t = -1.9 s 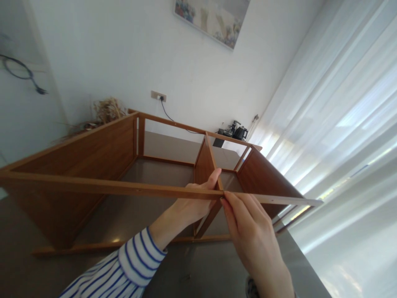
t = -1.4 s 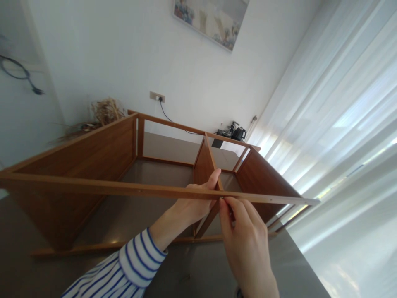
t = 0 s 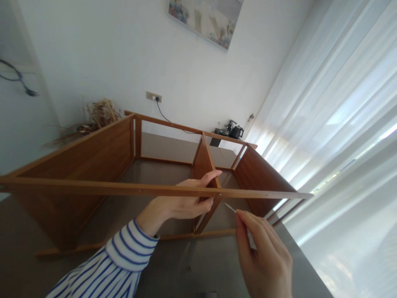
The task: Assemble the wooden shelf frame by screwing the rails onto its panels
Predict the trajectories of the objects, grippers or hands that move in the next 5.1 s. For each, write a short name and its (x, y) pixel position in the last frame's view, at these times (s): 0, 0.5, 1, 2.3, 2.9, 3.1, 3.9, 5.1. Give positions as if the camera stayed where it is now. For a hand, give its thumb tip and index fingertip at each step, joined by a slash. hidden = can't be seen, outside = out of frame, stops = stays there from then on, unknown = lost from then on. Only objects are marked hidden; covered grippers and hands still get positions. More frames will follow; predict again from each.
silver Allen key: (231, 209) (225, 206) stops
left hand: (210, 200)/(221, 172) (218, 197)/(219, 174) (218, 198)/(219, 175) (219, 198)/(221, 179) stops
right hand: (242, 226)/(237, 216) (233, 228)/(229, 215) (229, 235)/(222, 220) (225, 215)/(222, 213) (224, 215)/(224, 216) (229, 211)/(226, 212) (231, 212)/(228, 207) (229, 217)/(226, 212)

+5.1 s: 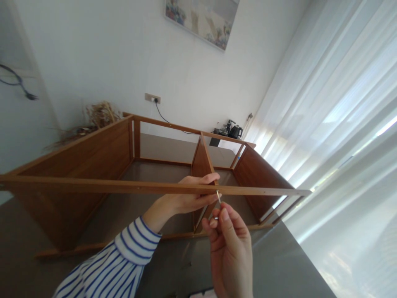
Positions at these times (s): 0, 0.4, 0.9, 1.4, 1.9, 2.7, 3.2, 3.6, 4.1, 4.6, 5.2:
wooden shelf frame: (198, 182) (198, 182) (198, 182) (198, 181) (199, 182) (198, 182) (198, 179) (195, 183) (196, 182) (196, 178) (199, 169)
silver Allen key: (220, 203) (220, 201) (221, 201) (222, 204) (221, 204) (223, 202) (227, 216) (215, 255) (202, 256) (207, 255) (214, 253)
small metal screw: (190, 264) (190, 264) (190, 264) (190, 264) (190, 264) (190, 264) (190, 264) (190, 264) (190, 264) (205, 243) (221, 220)
left hand: (216, 195)/(220, 177) (217, 196)/(219, 178) (217, 195)/(219, 178) (213, 197)/(220, 179) (210, 190)/(219, 176) (207, 206)/(209, 172) (215, 206)/(208, 176) (178, 237)/(180, 222) (179, 241)/(176, 232) (188, 231)/(183, 232) (197, 215)/(202, 194)
right hand: (226, 214)/(224, 209) (217, 224)/(216, 209) (228, 216)/(222, 211) (232, 217)/(223, 212) (230, 217)/(221, 211) (230, 212)/(226, 207) (233, 220)/(227, 221) (217, 249)/(217, 256) (205, 258)/(202, 253) (190, 258)/(188, 260) (221, 224)/(217, 219)

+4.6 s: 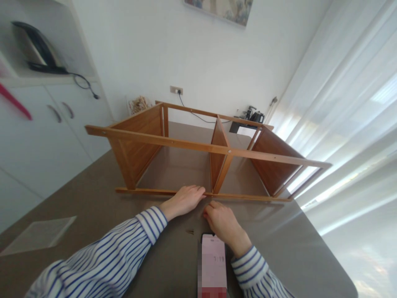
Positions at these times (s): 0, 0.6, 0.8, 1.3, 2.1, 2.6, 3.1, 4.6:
wooden shelf frame: (212, 156) (215, 148) (216, 143) (216, 137) stops
small metal screw: (217, 204) (231, 190) (232, 185) (233, 171) (221, 171) stops
left hand: (205, 197)/(201, 197) (211, 184)/(216, 169) (216, 180)/(218, 163) (216, 174)/(212, 159) (219, 170)/(210, 160) (217, 171)/(216, 158) (218, 172)/(219, 151) (217, 170)/(209, 164)
right hand: (206, 215)/(205, 216) (232, 193)/(229, 190) (233, 189)/(231, 186) (235, 176)/(233, 173) (224, 177)/(220, 173) (222, 172)/(218, 172) (223, 171)/(232, 160) (223, 172)/(226, 166)

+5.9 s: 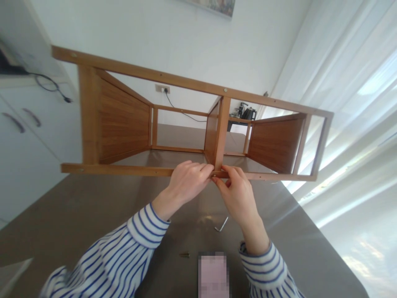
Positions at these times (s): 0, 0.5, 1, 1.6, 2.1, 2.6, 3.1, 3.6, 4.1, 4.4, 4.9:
silver Allen key: (223, 225) (223, 225) (223, 225) (223, 225) (223, 225) (223, 225) (223, 225) (223, 225) (223, 225) (218, 229) (223, 211)
right hand: (218, 179)/(221, 168) (219, 176)/(221, 168) (220, 177)/(221, 168) (219, 181)/(215, 177) (219, 181)/(215, 178) (217, 180)/(214, 179) (220, 180)/(216, 182) (220, 180)/(216, 183) (227, 219)/(224, 220) (223, 232)/(223, 234) (225, 227)/(223, 229)

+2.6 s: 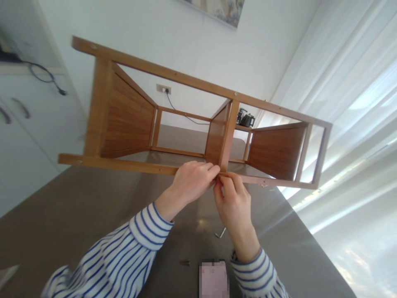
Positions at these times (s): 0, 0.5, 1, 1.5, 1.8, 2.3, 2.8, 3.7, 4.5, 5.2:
silver Allen key: (222, 233) (222, 233) (222, 233) (222, 233) (218, 233) (226, 214) (236, 189) (224, 184) (221, 181) (221, 182)
right hand: (222, 182)/(218, 181) (225, 183)/(221, 184) (225, 183)/(221, 185) (230, 223)/(225, 223) (223, 237)/(223, 239) (226, 231)/(223, 234) (238, 196)/(235, 191) (229, 191)/(223, 186) (227, 194)/(221, 179) (228, 189)/(230, 204)

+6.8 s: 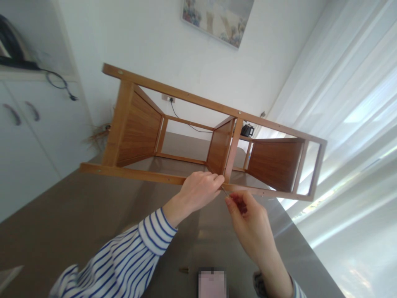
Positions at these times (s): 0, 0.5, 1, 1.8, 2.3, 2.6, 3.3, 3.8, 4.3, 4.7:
right hand: (231, 201)/(229, 200) (223, 207)/(221, 199) (227, 204)/(223, 202) (232, 198)/(229, 194) (230, 199)/(226, 194) (225, 203)/(220, 197) (230, 204)/(226, 195) (232, 195)/(228, 192) (232, 198)/(226, 192) (235, 198)/(228, 191)

